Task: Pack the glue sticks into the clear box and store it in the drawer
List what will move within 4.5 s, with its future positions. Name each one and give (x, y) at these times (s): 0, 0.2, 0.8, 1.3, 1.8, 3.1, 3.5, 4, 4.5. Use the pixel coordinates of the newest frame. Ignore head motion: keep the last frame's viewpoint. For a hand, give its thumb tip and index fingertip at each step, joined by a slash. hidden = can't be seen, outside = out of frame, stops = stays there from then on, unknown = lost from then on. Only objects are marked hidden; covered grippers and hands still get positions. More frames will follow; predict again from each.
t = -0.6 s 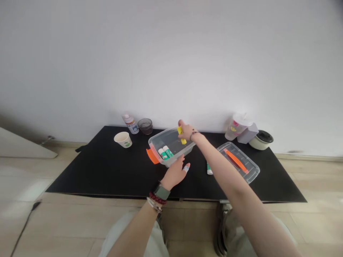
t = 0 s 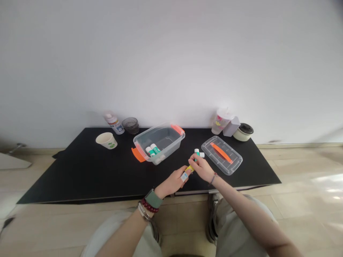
yellow glue stick: (188, 171) (190, 170) (180, 160) (179, 157) (175, 162) stops
green and white glue stick: (156, 150) (156, 150) (156, 150) (156, 150) (157, 144) (221, 173) (196, 164) (193, 175) (181, 168)
yellow glue cap: (182, 143) (187, 147) (204, 162) hidden hidden (196, 160) stops
white glue cap: (153, 146) (153, 146) (153, 146) (153, 146) (153, 140) (226, 162) (199, 154) (198, 168) hidden
left hand: (191, 170)/(190, 177) (192, 170)/(191, 178) (176, 167)/(178, 159) (178, 162)/(179, 155) (203, 194)/(210, 192) (190, 166)/(194, 164) (193, 161)/(195, 159) (197, 175)/(196, 182) (181, 169)/(181, 166)
right hand: (189, 160)/(192, 163) (189, 163)/(191, 162) (200, 160)/(204, 162) (159, 137)/(162, 138) (156, 148)/(158, 143) (221, 176)/(219, 167) (197, 161)/(198, 161) (199, 157)/(203, 166) (197, 159)/(201, 159)

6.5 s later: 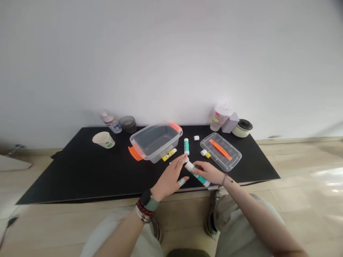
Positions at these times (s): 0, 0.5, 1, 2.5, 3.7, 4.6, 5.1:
green and white glue stick: (198, 175) (196, 183) (218, 162) (205, 159) (205, 159) (199, 153) (197, 157)
white glue cap: (189, 166) (179, 166) (170, 166) (188, 161) stops
left hand: (187, 177)/(188, 158) (190, 185)/(190, 181) (175, 172)/(171, 170) (181, 182)/(169, 192) (159, 144)/(166, 161) (180, 162)/(178, 164) (187, 165)/(185, 157)
right hand: (191, 170)/(190, 169) (193, 192)/(197, 184) (213, 167)/(215, 163) (213, 211)/(222, 217) (217, 144)/(212, 163) (197, 157)/(200, 153) (193, 154)/(196, 154)

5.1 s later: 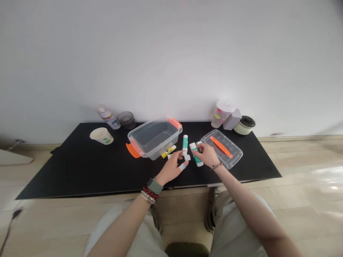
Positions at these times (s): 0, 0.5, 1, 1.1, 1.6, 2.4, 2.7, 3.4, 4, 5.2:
green and white glue stick: (197, 155) (177, 159) (178, 159) (179, 158) (182, 161) (187, 168) (186, 164) (186, 166) (188, 167) (155, 130)
white glue cap: (187, 158) (187, 158) (188, 162) (190, 164) (191, 151) (192, 163) hidden hidden hidden (150, 119)
left hand: (187, 162)/(185, 155) (184, 157)/(180, 157) (184, 159)/(181, 157) (184, 159)/(181, 157) (186, 160)/(185, 160) (191, 172)/(190, 168) (189, 168)/(188, 162) (192, 170)/(190, 168) (193, 169)/(190, 170) (155, 125)/(147, 113)
right hand: (193, 152)/(196, 151) (189, 162)/(187, 159) (190, 165)/(189, 161) (191, 166)/(190, 162) (191, 152)/(191, 150) (188, 159)/(190, 162) (189, 153)/(189, 160) (189, 157)/(190, 163) (191, 156)/(192, 162) (195, 149)/(194, 153)

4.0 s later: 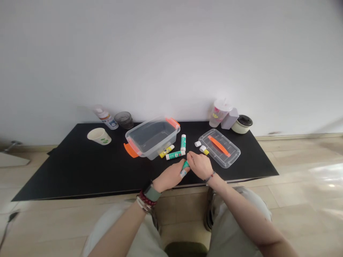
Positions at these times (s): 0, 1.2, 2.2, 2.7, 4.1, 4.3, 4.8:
green and white glue stick: (174, 155) (174, 155) (174, 155) (177, 159) (180, 163) (180, 162) (180, 160)
green and white glue stick: (185, 166) (152, 129) (148, 143) (147, 149) stops
white glue cap: (203, 148) (203, 148) (203, 148) (203, 148) (196, 148) (194, 148) (187, 153)
white glue cap: hidden (148, 118) (145, 136) (143, 144) stops
left hand: (190, 168)/(188, 169) (153, 125)/(144, 112) unknown
right hand: (188, 155)/(190, 161) (192, 148)/(191, 152) (187, 152)/(188, 157) (186, 162)/(182, 157) (196, 149)/(196, 147) (196, 145)/(193, 149) (189, 148)/(187, 154)

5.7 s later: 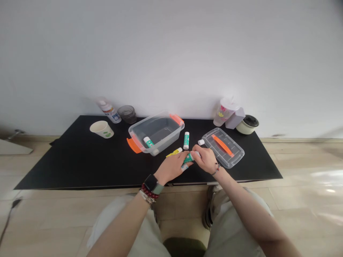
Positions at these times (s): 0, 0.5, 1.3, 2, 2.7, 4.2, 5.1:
green and white glue stick: (187, 159) (189, 156) (187, 160) (189, 163) (183, 152) (155, 142) (153, 140)
white glue cap: hidden hidden hidden hidden (189, 146) hidden (150, 137)
right hand: (191, 152)/(192, 156) (191, 145)/(193, 156) (190, 150)/(192, 157) (191, 153)/(192, 158) (196, 142)/(192, 146) (198, 143)/(196, 143) (182, 146)/(182, 143)

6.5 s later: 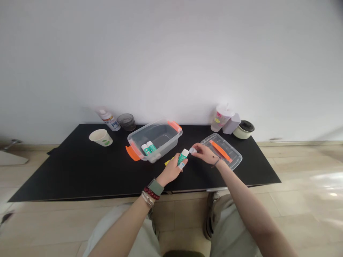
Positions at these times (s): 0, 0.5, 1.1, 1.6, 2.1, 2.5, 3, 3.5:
green and white glue stick: (182, 158) (183, 164) (185, 168) (187, 168) (185, 172) (185, 170) (186, 167) (184, 160)
white glue cap: (193, 151) (191, 157) (191, 161) hidden hidden hidden hidden (188, 153)
left hand: (187, 160)/(183, 161) (187, 167)/(185, 163) (191, 171)/(189, 174) (191, 170)/(189, 168) (192, 174)/(191, 177) (191, 172)/(190, 173) (191, 171)/(190, 170) (188, 162)/(187, 164)
right hand: (193, 154)/(192, 151) (189, 159)/(191, 155) (191, 160)/(190, 161) (190, 156)/(192, 163) (189, 162)/(192, 168) (188, 160)/(191, 166) (189, 157)/(190, 164) (193, 152)/(191, 155)

